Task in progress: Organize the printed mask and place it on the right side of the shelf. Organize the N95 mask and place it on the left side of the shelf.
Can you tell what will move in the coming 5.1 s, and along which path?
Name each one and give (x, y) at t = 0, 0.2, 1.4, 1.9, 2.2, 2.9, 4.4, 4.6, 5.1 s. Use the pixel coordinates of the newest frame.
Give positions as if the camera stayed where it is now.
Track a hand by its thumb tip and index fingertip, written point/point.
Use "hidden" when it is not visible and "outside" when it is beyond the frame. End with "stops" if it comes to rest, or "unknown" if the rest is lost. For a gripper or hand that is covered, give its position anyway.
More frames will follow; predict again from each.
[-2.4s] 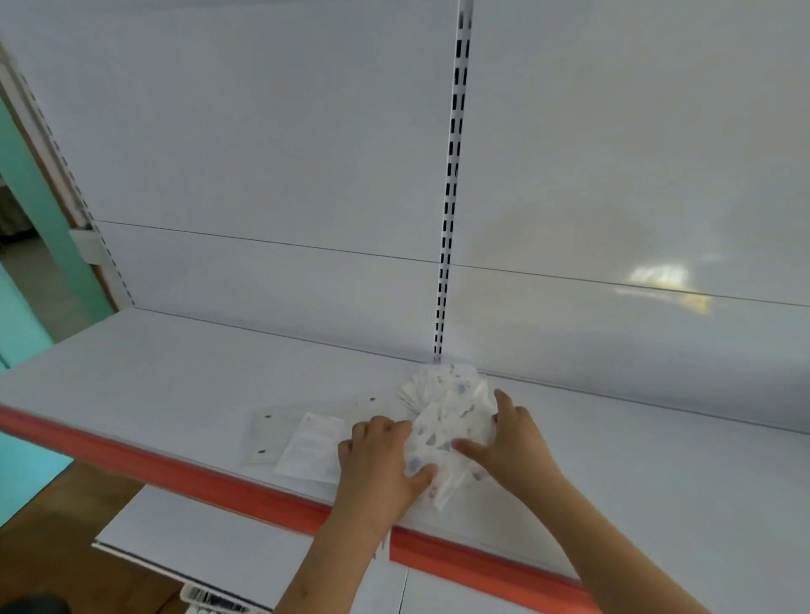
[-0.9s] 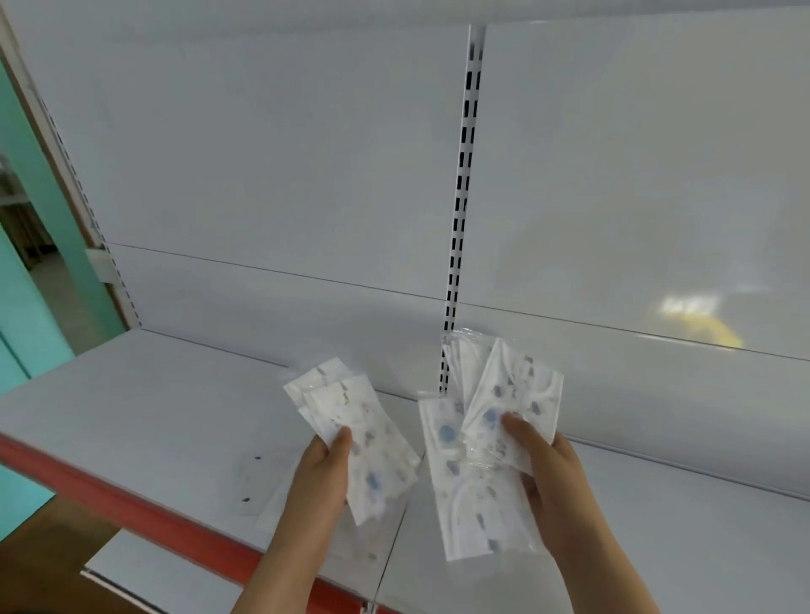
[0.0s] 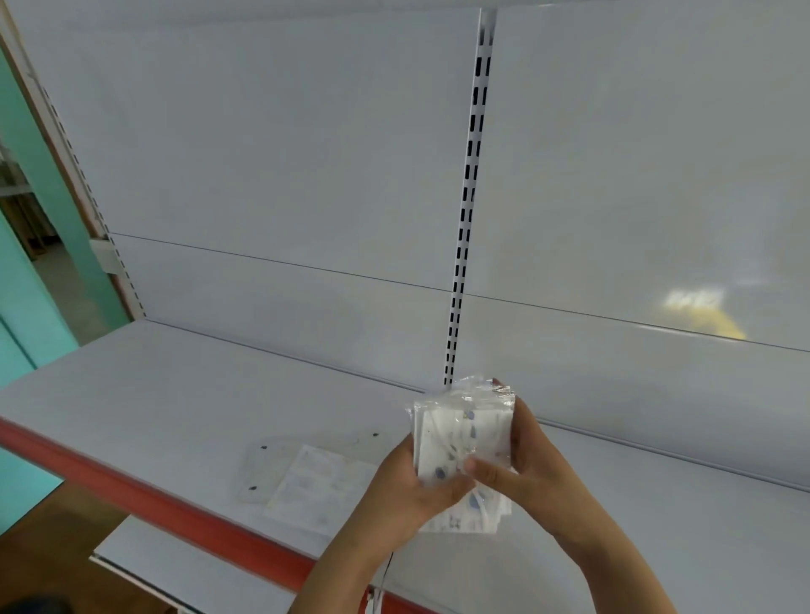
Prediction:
bundle of printed masks: (463, 456) (461, 458) (309, 419) (406, 452) (440, 484) (675, 524) hidden hidden hidden
left hand: (478, 469)/(467, 436) (468, 471)/(463, 435) (334, 427)/(320, 404) (360, 457)/(347, 425) (345, 472)/(318, 421) (657, 560)/(646, 527) outside outside outside/(805, 508)
right hand: (464, 463)/(477, 389) (450, 446)/(454, 426) (365, 428)/(386, 377) (418, 439)/(424, 431) (450, 462)/(450, 459) (680, 504)/(679, 479) outside outside outside

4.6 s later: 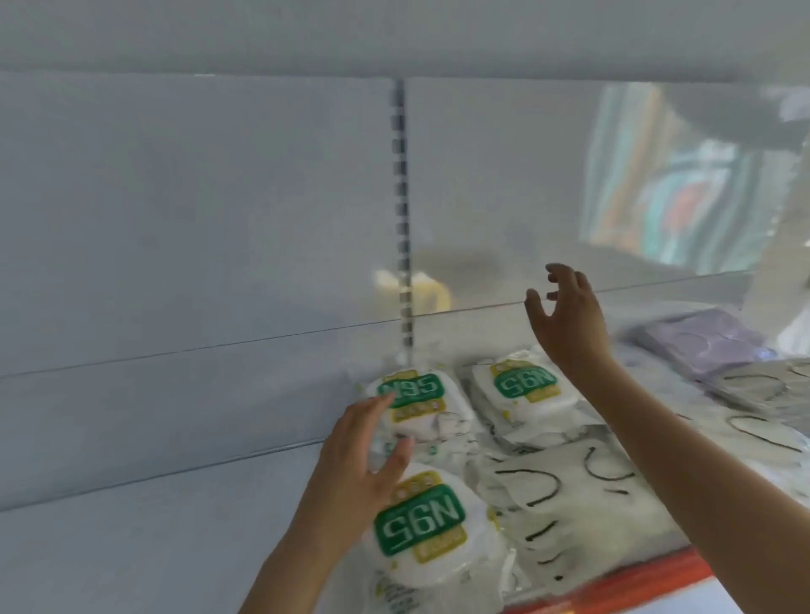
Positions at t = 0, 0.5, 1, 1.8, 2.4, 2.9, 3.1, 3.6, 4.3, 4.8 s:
wrapped plain mask with black ear loops: outside outside outside outside outside outside outside outside outside (361, 502)
left hand: (411, 434)/(396, 391) (102, 565)/(70, 509) outside outside outside outside outside outside outside (294, 497)/(292, 505)
right hand: (530, 292)/(546, 271) (105, 431)/(144, 376) outside outside outside outside outside outside outside (456, 453)/(457, 480)

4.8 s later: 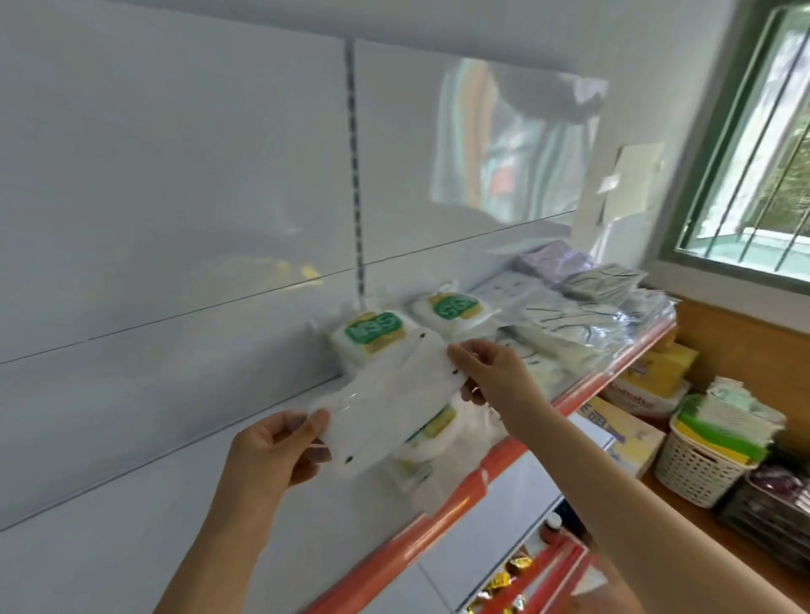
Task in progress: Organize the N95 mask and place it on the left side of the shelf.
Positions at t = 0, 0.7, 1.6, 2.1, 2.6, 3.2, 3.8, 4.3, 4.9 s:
wrapped plain mask with black ear loops: (386, 403) (488, 365) (511, 374) (531, 346) (597, 268) (593, 277) stops
N95 mask pack: (428, 437) (428, 437) (428, 437) (428, 437) (428, 437) (428, 437) (371, 427) (378, 328) (369, 331)
left hand: (326, 417)/(322, 427) (424, 384)/(405, 379) (408, 414)/(336, 405) (410, 409)/(342, 395) (448, 357)/(410, 330) (378, 409)/(317, 429) (375, 409)/(366, 403) (377, 307)/(354, 324) (362, 316)/(356, 318)
right hand: (447, 349)/(453, 366) (502, 368)/(491, 340) (518, 364)/(523, 341) (537, 337)/(539, 332) (606, 261)/(605, 262) (462, 383)/(451, 367) (469, 378)/(451, 380) (405, 308)/(404, 316) (392, 313)/(391, 308)

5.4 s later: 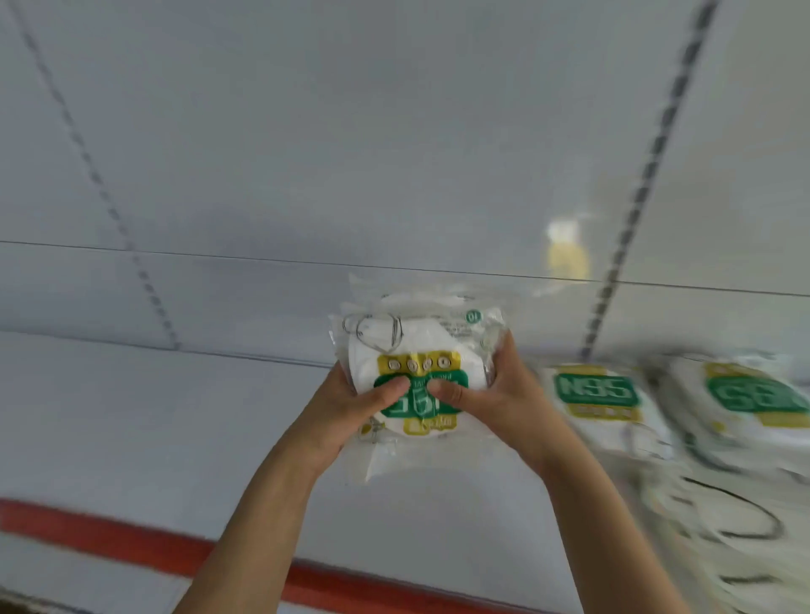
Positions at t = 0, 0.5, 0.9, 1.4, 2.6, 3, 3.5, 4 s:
N95 mask pack: (418, 386) (46, 414) outside outside outside outside outside outside
N95 mask pack: (424, 310) (6, 321) outside outside outside outside outside outside
left hand: (414, 393)/(409, 350) outside/(1, 387) outside outside outside outside outside outside
right hand: (425, 391)/(454, 333) outside/(18, 344) outside outside outside outside outside outside

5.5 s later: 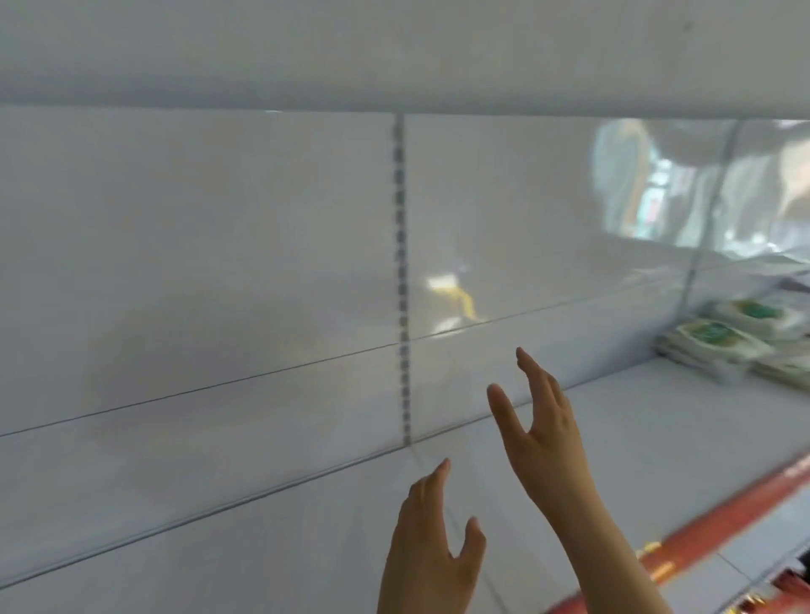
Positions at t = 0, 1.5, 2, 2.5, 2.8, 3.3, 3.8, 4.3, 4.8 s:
N95 mask pack: (711, 337) (723, 317) (728, 320) (759, 315) (751, 329) (759, 370) outside outside outside
N95 mask pack: hidden (737, 332) (713, 341) (696, 305) (682, 338) (690, 406) outside outside outside
left hand: (492, 506)/(461, 436) (697, 336)/(680, 334) (670, 350)/(652, 346) (666, 333)/(664, 332) (677, 347)/(638, 350) (665, 400)/(596, 403) outside outside outside
right hand: (511, 391)/(530, 344) (718, 356)/(696, 338) (711, 353)/(701, 347) (706, 339)/(701, 332) (696, 382)/(704, 383) (667, 411)/(628, 395) outside/(361, 609) outside outside

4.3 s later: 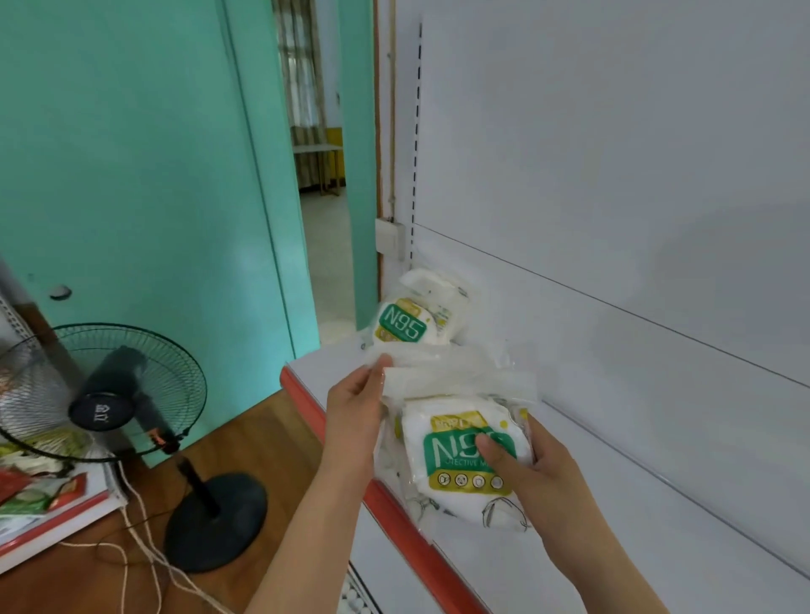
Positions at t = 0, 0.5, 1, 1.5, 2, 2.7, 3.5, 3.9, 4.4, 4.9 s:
N95 mask pack: (443, 437) (372, 319) (338, 309) (346, 299) (373, 288) (372, 299) hidden hidden hidden hidden
N95 mask pack: (466, 453) (375, 352) (334, 336) (327, 335) (343, 331) (339, 327) hidden hidden hidden hidden
left hand: (387, 360)/(404, 361) (349, 326)/(357, 322) (341, 309)/(348, 319) (338, 280)/(370, 300) (371, 274)/(396, 296) (611, 464)/(611, 373) unknown
right hand: (478, 442)/(481, 426) (391, 351)/(396, 353) (353, 346)/(377, 375) (400, 321)/(444, 339) (407, 308)/(404, 322) (712, 393)/outside unknown

